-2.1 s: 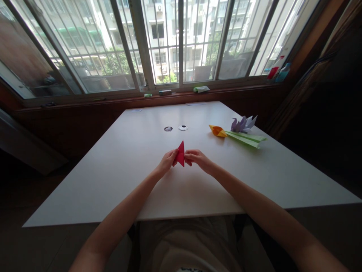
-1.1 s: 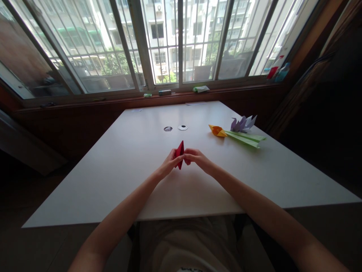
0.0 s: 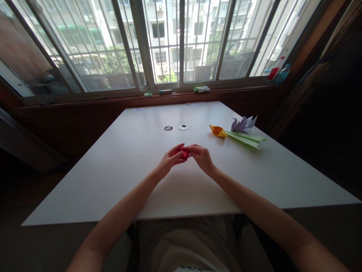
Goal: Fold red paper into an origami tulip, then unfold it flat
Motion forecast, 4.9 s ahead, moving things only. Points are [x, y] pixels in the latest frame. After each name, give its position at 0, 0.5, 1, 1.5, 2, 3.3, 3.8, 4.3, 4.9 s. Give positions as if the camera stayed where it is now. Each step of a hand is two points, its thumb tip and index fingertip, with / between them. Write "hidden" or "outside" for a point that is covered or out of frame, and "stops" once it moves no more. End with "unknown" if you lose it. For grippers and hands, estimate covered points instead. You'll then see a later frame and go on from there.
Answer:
left hand: [182, 152]/[184, 144] [183, 155]/[181, 146] [183, 154]/[180, 150] [182, 155]/[180, 153] [183, 154]/[184, 154] [183, 153]/[183, 161] [182, 151]/[184, 157] [183, 153]/[185, 154] [184, 156]/[183, 151]

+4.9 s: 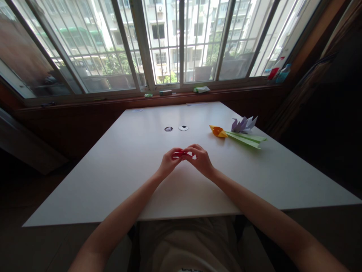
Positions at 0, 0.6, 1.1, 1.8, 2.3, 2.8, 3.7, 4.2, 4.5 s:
left hand: [185, 156]/[184, 152] [188, 160]/[186, 158] [185, 158]/[186, 158] [183, 159]/[184, 161] [181, 160]/[184, 158] [182, 160]/[184, 160] [179, 157]/[183, 159] [177, 154]/[180, 157] [179, 155]/[180, 155]

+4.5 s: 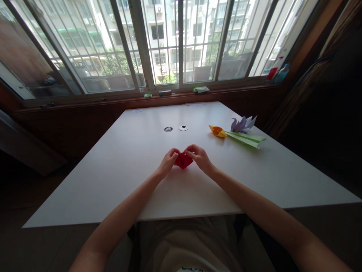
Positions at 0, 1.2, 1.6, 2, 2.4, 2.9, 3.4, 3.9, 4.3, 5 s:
red origami paper: [183, 159] [183, 155] [181, 154] [180, 155] [181, 150] [182, 149] [181, 150] [183, 149] stops
left hand: [178, 155]/[180, 155] [183, 154]/[179, 152] [178, 149]/[180, 150] [183, 154]/[178, 150] [179, 151]/[177, 149] [179, 151]/[183, 151] [182, 154]/[185, 152] [182, 156]/[183, 153] [177, 149]/[184, 152] [182, 154]/[185, 149]

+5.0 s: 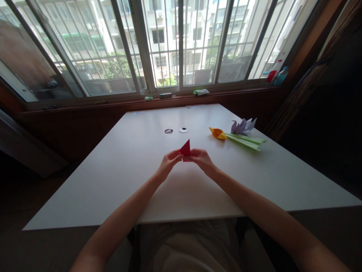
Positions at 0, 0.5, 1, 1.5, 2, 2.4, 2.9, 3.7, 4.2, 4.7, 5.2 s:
red origami paper: [186, 151] [178, 150] [178, 150] [180, 154] [180, 154] [181, 154] [184, 153] [183, 154] [182, 155] stops

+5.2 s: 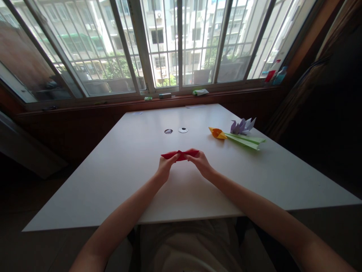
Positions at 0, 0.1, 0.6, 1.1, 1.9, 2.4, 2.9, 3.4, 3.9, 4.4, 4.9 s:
red origami paper: [180, 156] [181, 156] [180, 156] [181, 154] [183, 154] [183, 153] [181, 151] [180, 150] [180, 150] [182, 147] [179, 149]
left hand: [179, 155]/[179, 152] [179, 155]/[180, 152] [180, 155]/[180, 153] [173, 148]/[178, 151] [182, 157]/[183, 154] [183, 159]/[183, 155] [181, 158]/[180, 153] [181, 157]/[180, 152] [181, 155]/[180, 151] [178, 152]/[179, 153] [178, 153]/[179, 152]
right hand: [185, 155]/[184, 154] [185, 156]/[183, 155] [186, 153]/[185, 155] [194, 145]/[189, 151] [186, 153]/[184, 153] [185, 156]/[184, 154] [184, 157]/[182, 153] [186, 154]/[183, 153] [190, 150]/[184, 153] [192, 146]/[187, 152] [187, 152]/[185, 151]

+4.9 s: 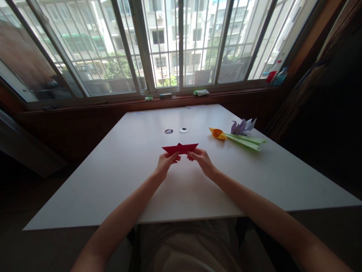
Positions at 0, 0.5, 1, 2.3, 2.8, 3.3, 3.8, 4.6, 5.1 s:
red origami paper: [180, 149] [183, 151] [180, 149] [179, 149] [182, 150] [181, 154] [180, 160] [179, 161] [179, 158]
right hand: [188, 152]/[185, 151] [185, 156]/[183, 154] [187, 152]/[185, 151] [189, 151]/[187, 150] [187, 152]/[184, 150] [189, 153]/[185, 148] [184, 158]/[184, 159] stops

